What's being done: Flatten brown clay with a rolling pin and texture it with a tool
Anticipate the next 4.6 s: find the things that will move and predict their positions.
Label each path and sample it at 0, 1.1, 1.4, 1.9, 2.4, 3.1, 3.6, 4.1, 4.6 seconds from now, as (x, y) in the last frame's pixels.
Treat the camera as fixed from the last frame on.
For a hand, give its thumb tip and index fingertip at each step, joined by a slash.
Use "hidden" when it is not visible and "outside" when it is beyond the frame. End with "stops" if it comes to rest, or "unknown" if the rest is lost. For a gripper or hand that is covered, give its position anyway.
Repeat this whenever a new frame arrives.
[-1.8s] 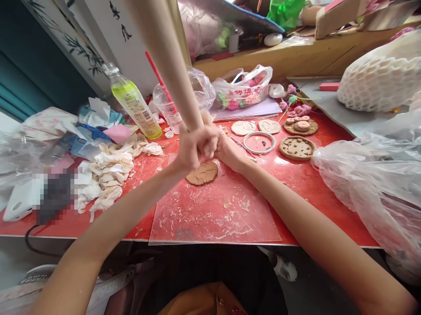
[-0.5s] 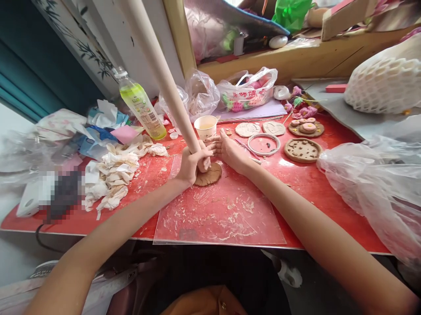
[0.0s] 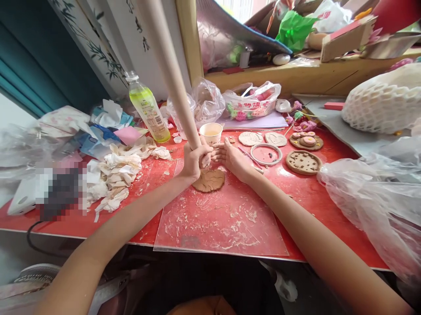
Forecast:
wooden rolling pin: (176, 89) (198, 183) (201, 182) (198, 186) (203, 169) (204, 171) (203, 173) (197, 180) (203, 170)
left hand: (215, 145)/(203, 153) (185, 189)/(182, 175) (194, 184)/(195, 162) (195, 186)/(197, 169) (198, 161)/(199, 145) (197, 166)/(198, 145) (197, 171)/(197, 149) (193, 182)/(198, 165) (194, 163)/(197, 153)
right hand: (225, 136)/(213, 148) (245, 177)/(241, 173) (227, 187)/(229, 165) (226, 202)/(227, 166) (219, 165)/(226, 139) (223, 168)/(225, 144) (221, 178)/(225, 148) (229, 196)/(228, 164) (221, 169)/(229, 147)

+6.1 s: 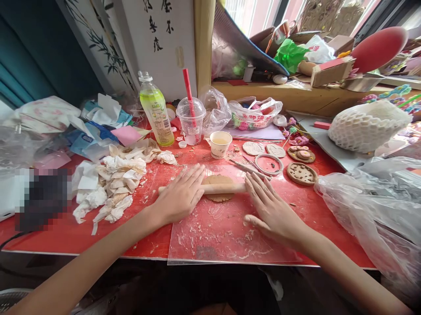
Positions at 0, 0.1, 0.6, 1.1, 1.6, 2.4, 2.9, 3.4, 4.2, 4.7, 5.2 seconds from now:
wooden rolling pin: (209, 189) (209, 193) (209, 177) (200, 184) (197, 193) (200, 191) (202, 183) (202, 180) (203, 181) (203, 203) (173, 186)
left hand: (202, 192)/(206, 173) (202, 204)/(207, 180) (205, 175)/(203, 163) (193, 187)/(196, 170) (201, 205)/(203, 180) (202, 199)/(202, 177) (203, 184)/(203, 163) (203, 175)/(203, 161) (206, 180)/(204, 162) (198, 219)/(205, 198) (175, 191)/(173, 180)
right hand: (241, 217)/(246, 179) (246, 230)/(249, 190) (236, 182)/(236, 166) (224, 189)/(225, 163) (224, 210)/(227, 172) (224, 202)/(229, 167) (222, 182)/(232, 152) (222, 175)/(229, 147) (224, 180)/(229, 152) (238, 246)/(240, 202) (260, 188)/(259, 173)

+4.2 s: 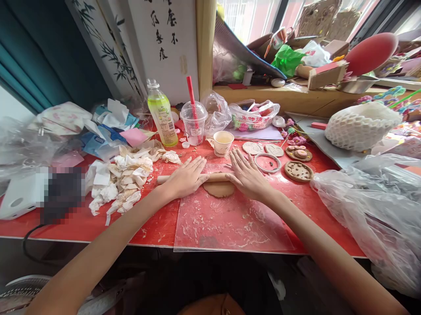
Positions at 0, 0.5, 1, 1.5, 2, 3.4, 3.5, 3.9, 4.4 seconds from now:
wooden rolling pin: (205, 178) (205, 197) (178, 182) (179, 198) stops
gray clay texturing tool: (248, 173) (248, 173) (247, 173) (257, 171) (235, 163) (249, 159) (250, 159) (248, 160) (245, 161)
left hand: (208, 177)/(206, 161) (201, 211)/(208, 193) (180, 186)/(177, 176) (186, 190)/(180, 173) (188, 156)/(191, 154) (188, 161)/(193, 163) (188, 161)/(193, 163) (190, 162)/(194, 164) (194, 165)/(196, 165)
right hand: (224, 177)/(229, 152) (237, 235)/(239, 195) (258, 184)/(258, 171) (264, 173)/(265, 171) (237, 151)/(240, 152) (246, 157)/(249, 164) (246, 157)/(250, 164) (243, 157)/(245, 166) (239, 157)/(241, 168)

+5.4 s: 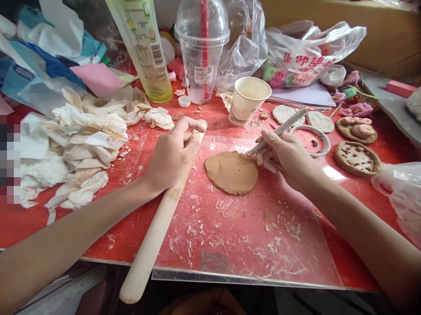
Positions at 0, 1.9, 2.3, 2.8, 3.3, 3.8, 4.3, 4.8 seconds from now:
gray clay texturing tool: (276, 133) (320, 201) (296, 211) (270, 208) (275, 216) (306, 146) (303, 150) (303, 155)
left hand: (198, 138)/(204, 135) (199, 142)/(205, 142) stops
right hand: (259, 126)/(260, 149) (278, 173)/(277, 189) (264, 184)/(263, 198) (253, 191)/(252, 200) (251, 196)/(261, 212) (272, 139)/(275, 158) (265, 145)/(267, 162) (266, 145)/(267, 163)

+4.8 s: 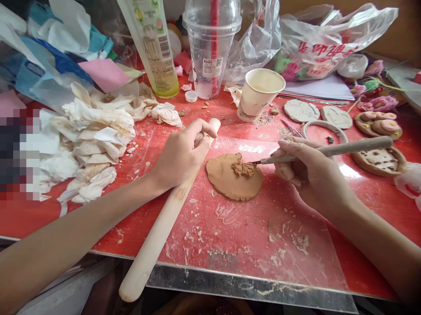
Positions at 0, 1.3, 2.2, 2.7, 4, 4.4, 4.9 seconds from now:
gray clay texturing tool: (322, 152) (277, 212) (300, 147) (295, 149) (296, 150) (295, 150) (295, 158)
right hand: (279, 141)/(280, 161) (255, 191)/(270, 206) (270, 143)/(275, 147) (268, 147)/(281, 152) (272, 149)/(287, 157) (281, 155)/(287, 153) (277, 164)/(285, 165)

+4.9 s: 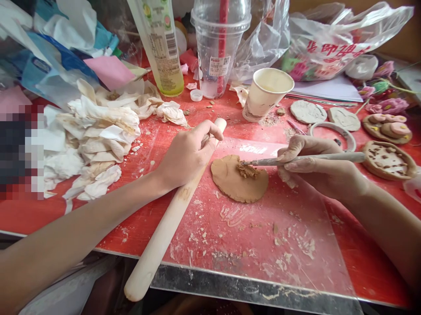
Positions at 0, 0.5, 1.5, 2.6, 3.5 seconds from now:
gray clay texturing tool: (305, 160) (311, 154) (320, 144) (315, 156) (347, 194)
right hand: (285, 165)/(293, 166) (294, 158)/(302, 160) (296, 135)/(307, 152) (280, 146)/(274, 170) (281, 178)/(286, 204)

